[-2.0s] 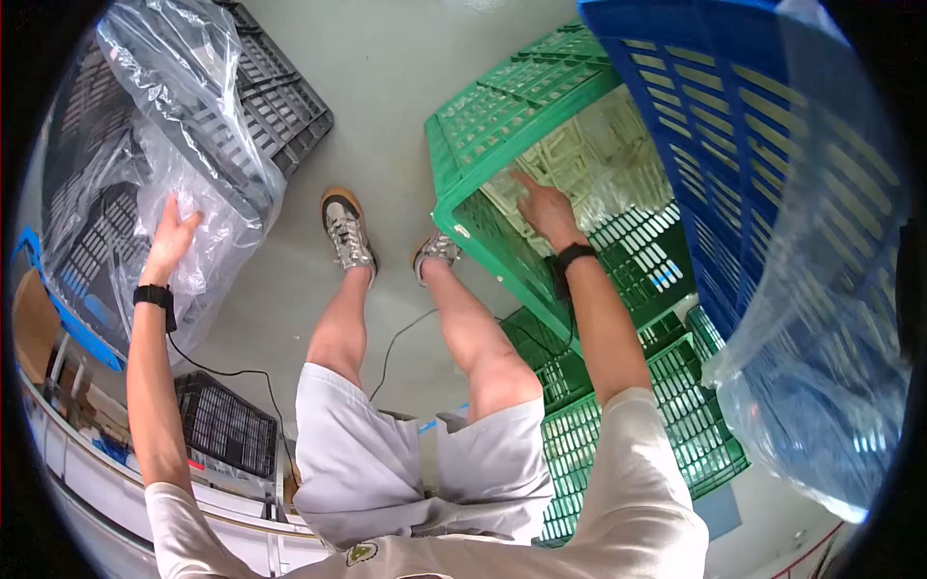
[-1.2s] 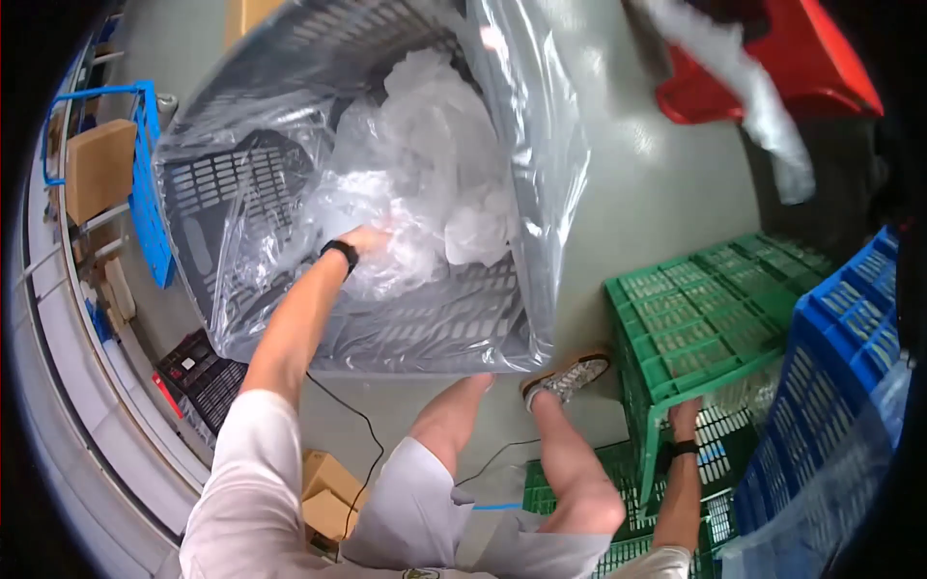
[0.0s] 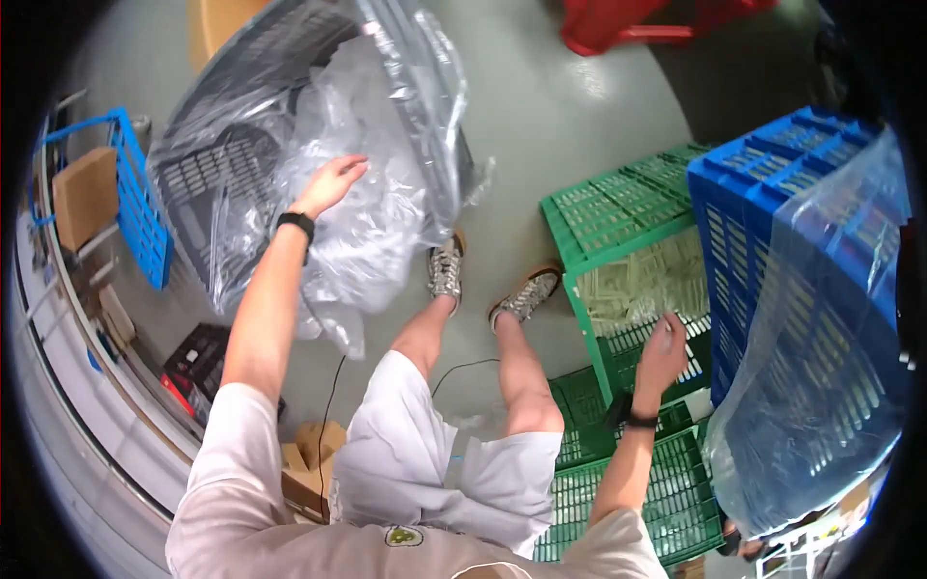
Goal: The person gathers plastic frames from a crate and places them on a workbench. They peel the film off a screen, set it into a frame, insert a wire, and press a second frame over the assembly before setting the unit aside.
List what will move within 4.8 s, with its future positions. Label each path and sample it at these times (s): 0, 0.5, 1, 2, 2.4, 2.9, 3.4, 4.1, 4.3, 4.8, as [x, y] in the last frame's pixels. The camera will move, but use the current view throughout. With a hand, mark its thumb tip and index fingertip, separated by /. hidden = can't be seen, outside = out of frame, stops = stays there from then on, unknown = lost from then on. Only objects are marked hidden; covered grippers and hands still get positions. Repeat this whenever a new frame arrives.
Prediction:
large clear plastic liner bag: [326, 174] [326, 174] [326, 174] [326, 174] [326, 174] [326, 174] [326, 174] [287, 192] [235, 215] [290, 173]
crumpled clear plastic wrapper: [333, 326] [333, 326] [344, 350] [394, 296] [392, 273] [357, 279] [379, 334] hidden hidden hidden
small clear plastic bag: hidden hidden hidden [432, 426] [458, 420] [391, 426] [292, 406] hidden hidden hidden
curled clear plastic wrapper: hidden hidden hidden [412, 440] [412, 440] [403, 431] [265, 432] hidden hidden hidden
clear plastic film scrap: [504, 210] [490, 260] [480, 297] [387, 283] [401, 246] [361, 230] [392, 323] hidden hidden hidden
left hand: [370, 166]/[370, 158] [306, 232]/[301, 226] [330, 334]/[332, 327] [373, 314]/[370, 313] [462, 404]/[485, 412] [397, 411]/[405, 418] [312, 366]/[314, 355] [225, 318]/[227, 312] [189, 335]/[184, 325] [275, 233]/[265, 219]
right hand: [657, 324]/[666, 316] [436, 339]/[445, 320] [424, 302]/[419, 280] [368, 319]/[355, 321] [374, 302]/[376, 298] [361, 311]/[362, 309] [323, 381]/[310, 373] [301, 190]/[288, 161] [208, 183]/[209, 148] [189, 104]/[184, 101]

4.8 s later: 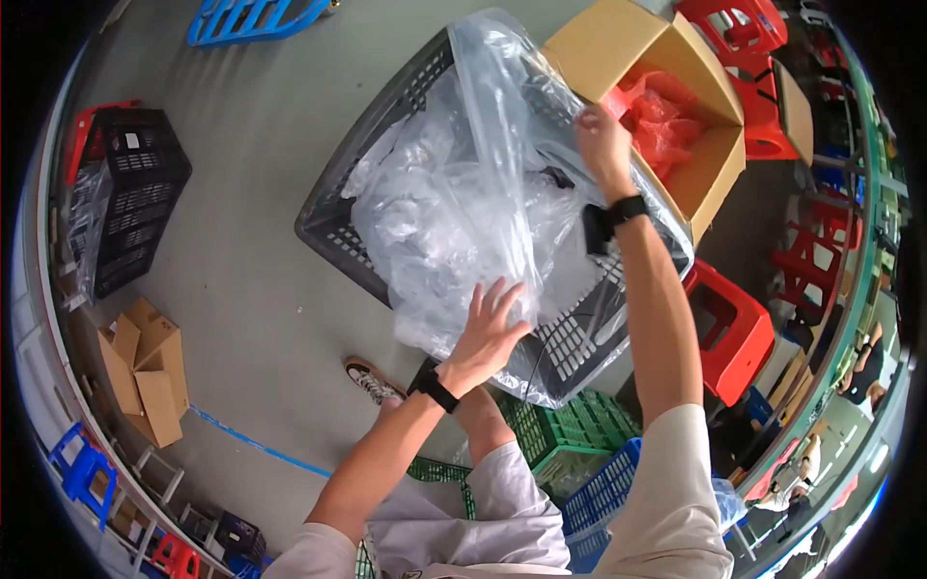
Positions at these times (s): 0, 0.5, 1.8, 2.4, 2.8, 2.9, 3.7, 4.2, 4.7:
large clear plastic liner bag: [471, 210] [471, 225] [504, 259] [504, 259] [495, 242] [509, 227] [570, 349] stops
left hand: [517, 330]/[528, 319] [535, 357]/[551, 343] [418, 341]/[427, 317] [505, 273]/[529, 266] [477, 318]/[477, 300] [464, 304]/[462, 285] [542, 456]/[540, 453] [518, 421]/[517, 416] [548, 447]/[548, 443]
right hand: [576, 123]/[573, 107] [481, 73]/[486, 65] [609, 355]/[622, 336] [490, 382]/[504, 364] [504, 480]/[510, 469] [525, 493]/[530, 484] [521, 438]/[525, 437] [523, 449]/[522, 443] [534, 463]/[533, 459]

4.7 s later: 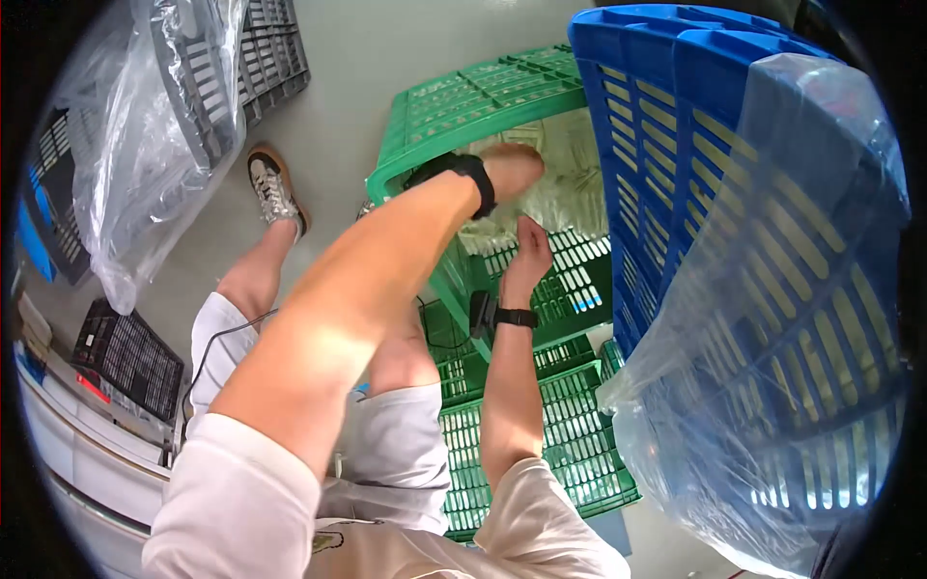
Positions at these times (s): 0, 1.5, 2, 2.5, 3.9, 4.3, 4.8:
large clear plastic liner bag: [145, 145] [165, 110] [150, 112] stops
left hand: [518, 182]/[517, 176] [141, 125]/[120, 98] [131, 155]/[125, 131] [152, 123]/[152, 108] [462, 242]/[469, 236] [493, 160]/[494, 141] [518, 155]/[519, 138]
right hand: [525, 225]/[526, 217] [490, 189]/[510, 162] [485, 183]/[507, 158] [499, 169]/[512, 162] [524, 237]/[539, 218] [485, 219]/[503, 205] [516, 229]/[536, 213]

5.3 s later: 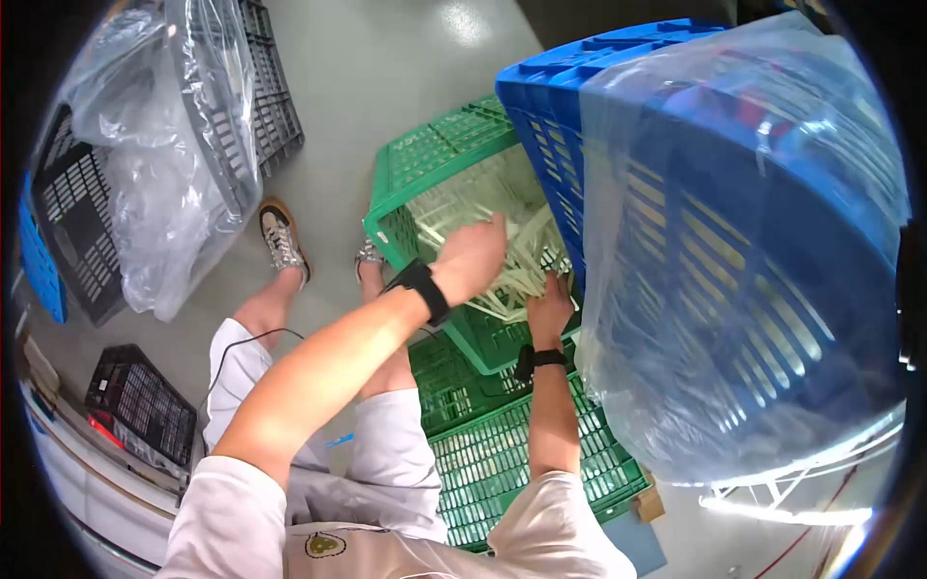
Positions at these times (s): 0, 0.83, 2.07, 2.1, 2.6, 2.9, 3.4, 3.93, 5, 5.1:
bundle of pale green plastic frames: [521, 275] [516, 360] [434, 467] [437, 470] outside hidden hidden hidden hidden hidden
small stack of pale green plastic frames: [500, 229] [350, 289] hidden hidden [426, 493] outside hidden hidden hidden hidden
left hand: [490, 247]/[492, 230] [356, 329]/[351, 320] [478, 165]/[481, 152] [472, 167]/[477, 154] [412, 522]/[414, 498] outside unknown
right hand: [531, 293]/[545, 270] [531, 377]/[544, 364] [413, 465]/[423, 464] [413, 468]/[424, 466] outside unknown

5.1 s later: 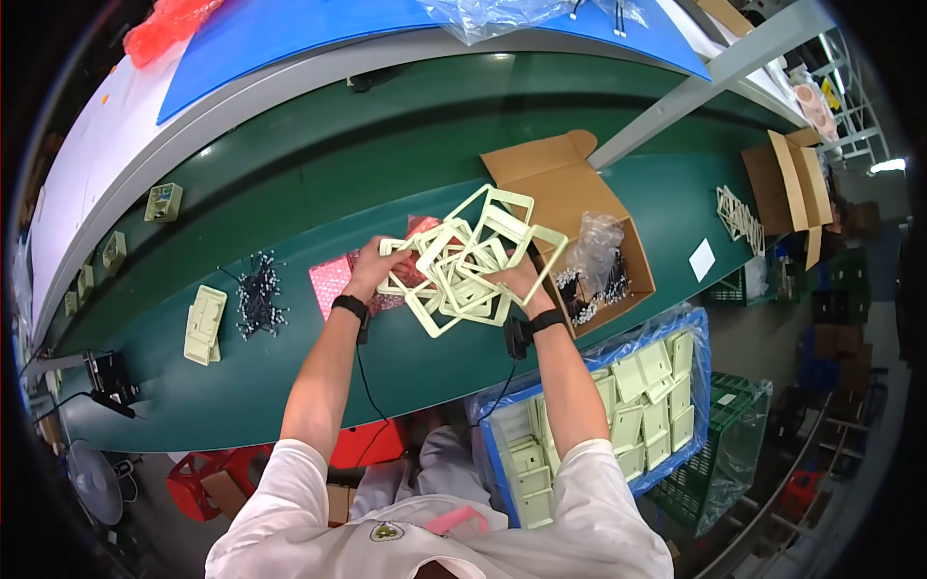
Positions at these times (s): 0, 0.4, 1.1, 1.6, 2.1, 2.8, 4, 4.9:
bundle of pale green plastic frames: [466, 263] [460, 269] [472, 276] [485, 282] [485, 282] [485, 282] hidden hidden
small stack of pale green plastic frames: [394, 261] [412, 232] [431, 301] [429, 301] hidden hidden hidden hidden
left hand: [409, 252]/[404, 245] [420, 235]/[413, 211] [444, 308]/[431, 294] [419, 316]/[402, 301] [450, 470]/[452, 461] [525, 522]/[524, 521] [491, 379]/[493, 366] [496, 376]/[497, 363]
right hand: [485, 273]/[497, 248] [501, 273]/[519, 256] [523, 332]/[534, 313] [559, 445]/[562, 436] [550, 515]/[559, 516] [545, 530]/[539, 527] [529, 452]/[528, 448] [539, 459]/[539, 454]

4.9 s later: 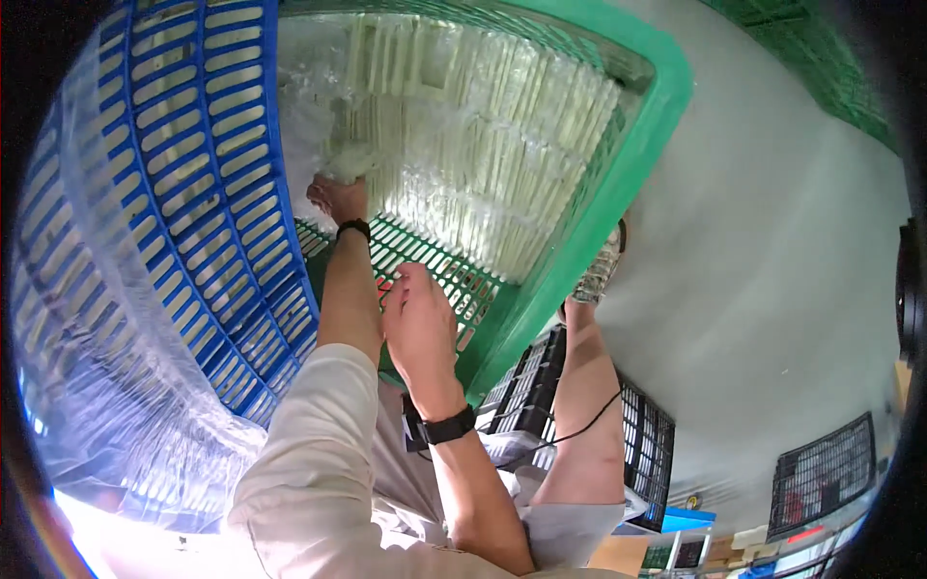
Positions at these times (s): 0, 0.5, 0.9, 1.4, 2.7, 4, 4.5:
film-wrapped pack of pale green frames: [348, 162] [372, 164] [363, 159] [418, 213] [450, 256] [456, 230] [444, 219]
left hand: [355, 172]/[317, 171] [386, 181]/[344, 175] [368, 178]/[332, 174] [414, 219]/[372, 209] [417, 226]/[428, 217] [439, 209]/[425, 180] [404, 214]/[403, 193]
right hand: [400, 282]/[403, 267] [418, 280]/[422, 266] [417, 284]/[420, 270] [446, 274]/[462, 238] [389, 217]/[439, 175] [433, 181]/[473, 164] [445, 189]/[472, 169]

